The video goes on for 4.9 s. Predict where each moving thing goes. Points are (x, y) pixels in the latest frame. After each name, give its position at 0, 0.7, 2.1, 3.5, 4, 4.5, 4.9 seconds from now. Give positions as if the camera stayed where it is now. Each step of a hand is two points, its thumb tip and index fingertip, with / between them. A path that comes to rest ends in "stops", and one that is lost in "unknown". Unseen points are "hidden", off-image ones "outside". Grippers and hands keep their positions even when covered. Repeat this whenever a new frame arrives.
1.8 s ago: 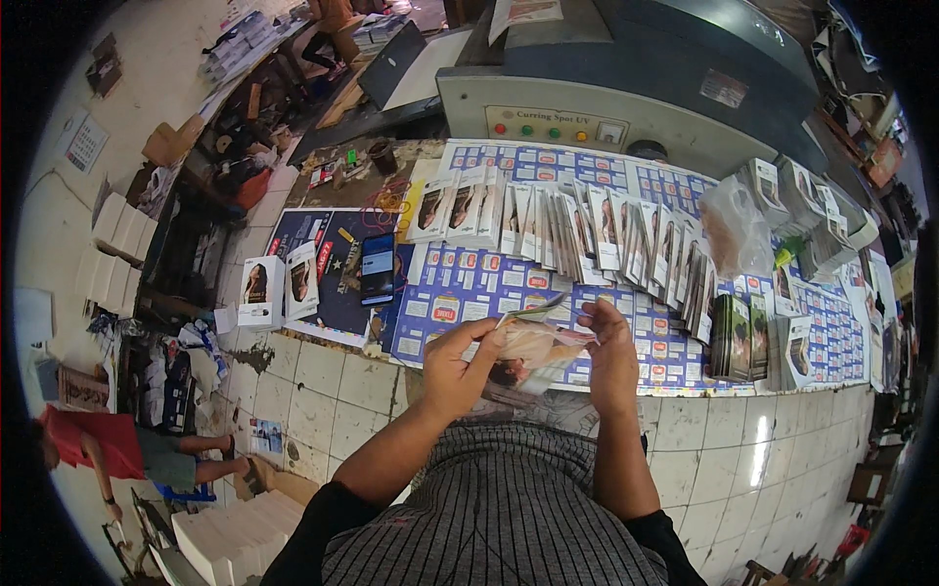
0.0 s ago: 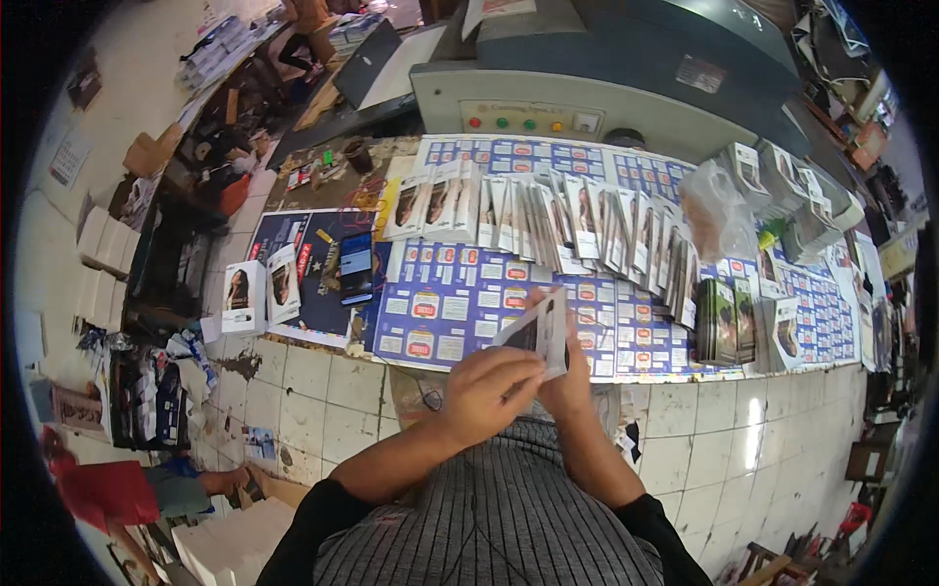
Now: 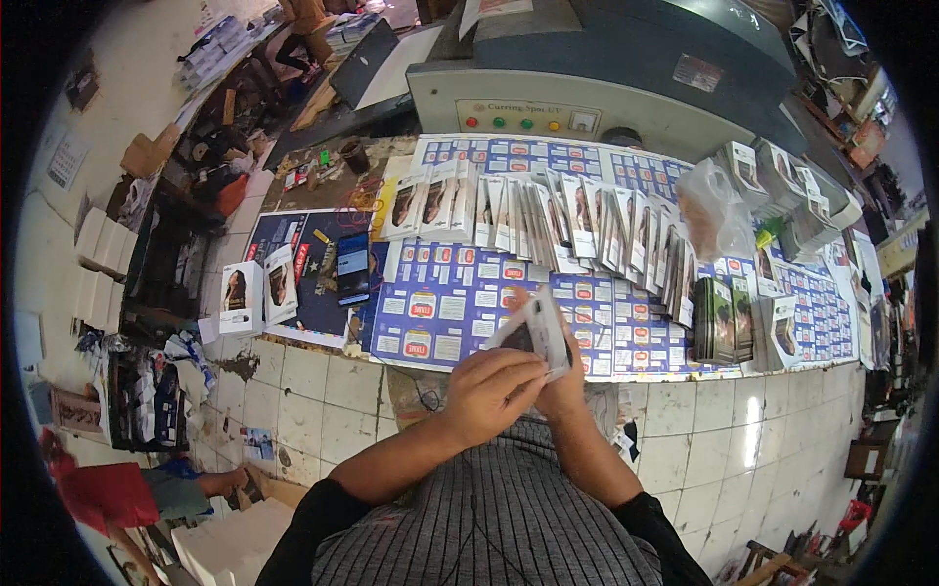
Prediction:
white folded brochure with a woman's photo: (531, 335) (512, 354) (511, 323) (499, 340) (499, 331) (497, 333) (481, 327)
left hand: (536, 373)/(537, 356) (491, 326)/(495, 314) (465, 312)/(471, 305) (477, 310)/(484, 318) (484, 320)/(492, 313) (483, 325)/(481, 312) (441, 299)/(431, 281)
right hand: (564, 317)/(538, 286) (583, 303)/(542, 284) (542, 330)/(556, 301) (512, 351)/(534, 307) (490, 354)/(509, 303) (480, 371)/(506, 306) (519, 322)/(523, 321)

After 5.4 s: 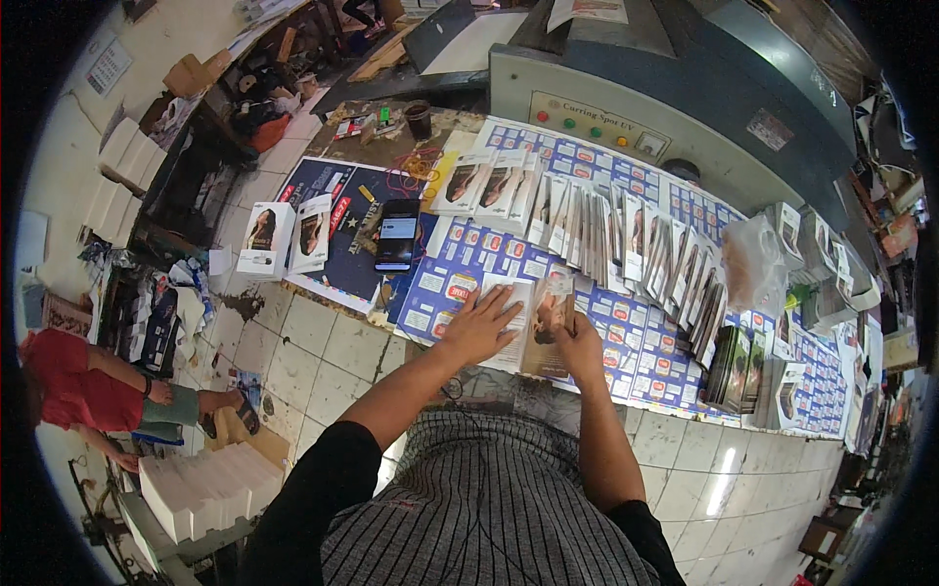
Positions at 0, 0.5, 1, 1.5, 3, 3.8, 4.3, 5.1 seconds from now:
white folded brochure with a woman's photo: (528, 322) (505, 320) (501, 322) stops
left hand: (514, 328)/(517, 299) (506, 336)/(513, 296) (477, 314)/(482, 288) (484, 327)/(484, 291) unknown
right hand: (554, 318)/(560, 314) (510, 332)/(517, 304) (504, 338)/(515, 307) (513, 323)/(535, 292) (510, 322)/(528, 305) (529, 335)/(537, 332) (535, 279)/(546, 281) (528, 324)/(543, 289)

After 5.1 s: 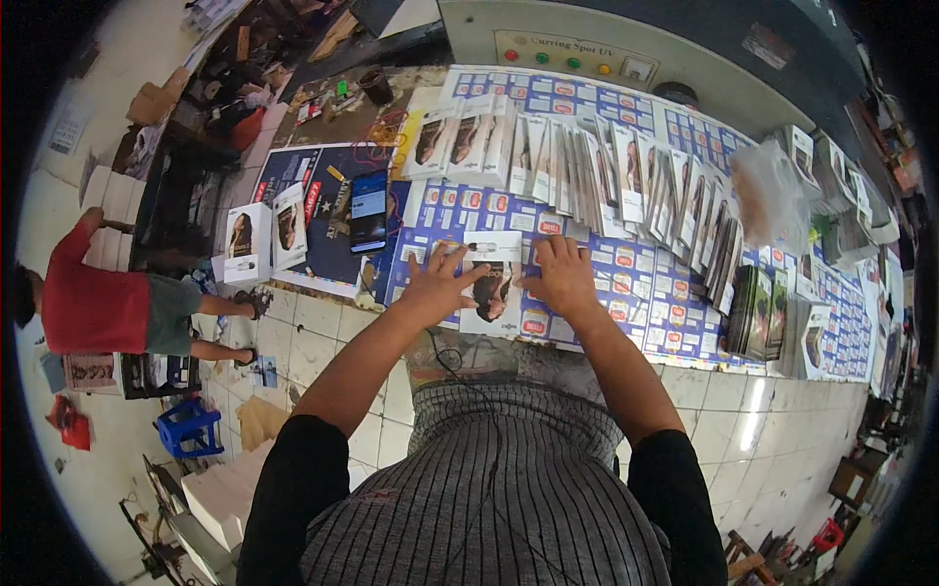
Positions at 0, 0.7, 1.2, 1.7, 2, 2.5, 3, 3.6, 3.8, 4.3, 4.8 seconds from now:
white folded brochure with a woman's photo: (491, 283) (491, 283) (489, 276) (526, 337) (545, 361) (553, 357) (537, 362) (549, 377) (547, 387) (550, 399) (553, 347)
left hand: (472, 305)/(485, 266) (485, 326)/(483, 264) (482, 315)/(470, 253) (497, 319)/(500, 310) (510, 344)/(510, 335) (498, 355)/(503, 341) (463, 392)/(442, 382) (471, 440)/(447, 410) (473, 453)/(446, 424) (482, 491)/(462, 460) (508, 419)/(504, 415)
right hand: (525, 281)/(537, 242) (520, 336)/(531, 283) (506, 294)/(517, 288) (541, 327)/(541, 317) (570, 351)/(572, 334) (591, 400)/(597, 375) (636, 437)/(646, 426) (644, 430)/(662, 414) (642, 425)/(663, 409) (664, 426)/(671, 408) (618, 371)/(634, 351)

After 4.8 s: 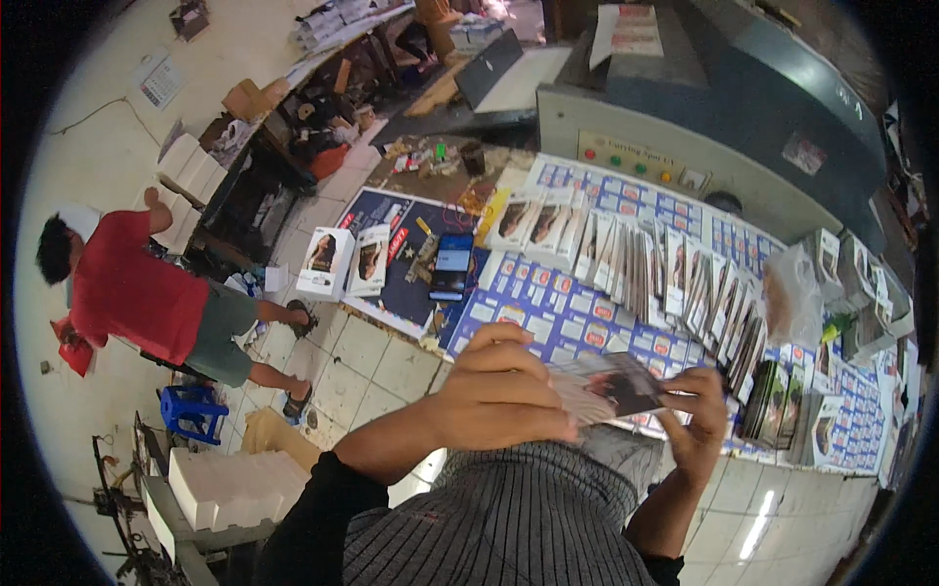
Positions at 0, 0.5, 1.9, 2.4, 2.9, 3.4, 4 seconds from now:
white folded brochure with a woman's photo: (602, 388) (580, 403) (576, 392) (591, 411) (603, 412) (608, 391) (593, 390)
left hand: (561, 436)/(564, 426) (575, 406)/(574, 394) (535, 356)/(534, 349) (581, 404)/(585, 396) (581, 395)/(580, 379) (590, 372)/(583, 376) (572, 366)/(575, 365)
right hand: (647, 420)/(661, 405) (590, 409)/(593, 398) (635, 395)/(640, 393) (600, 401)/(607, 398) (637, 403)/(645, 398) (628, 390)/(623, 383) (641, 375)/(638, 375)

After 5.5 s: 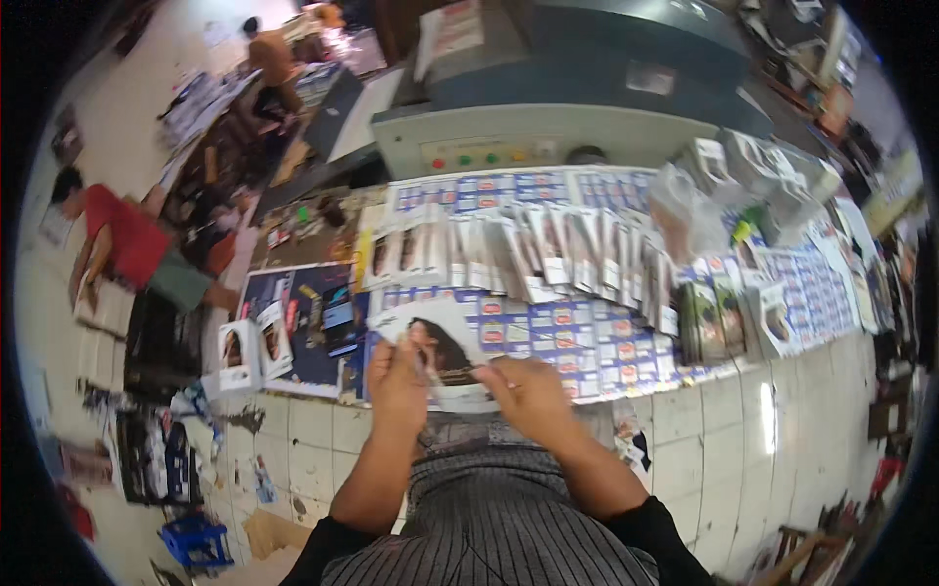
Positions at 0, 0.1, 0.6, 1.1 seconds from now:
white folded brochure with a woman's photo: (436, 356) (452, 353) (662, 285) (644, 275)
left hand: (415, 335)/(425, 325) (407, 331)/(417, 324) (436, 333)/(441, 323) (407, 348)/(412, 342)
right hand: (481, 366)/(491, 371) (489, 373)/(498, 377) (672, 313)/(666, 318) (619, 314)/(636, 301)

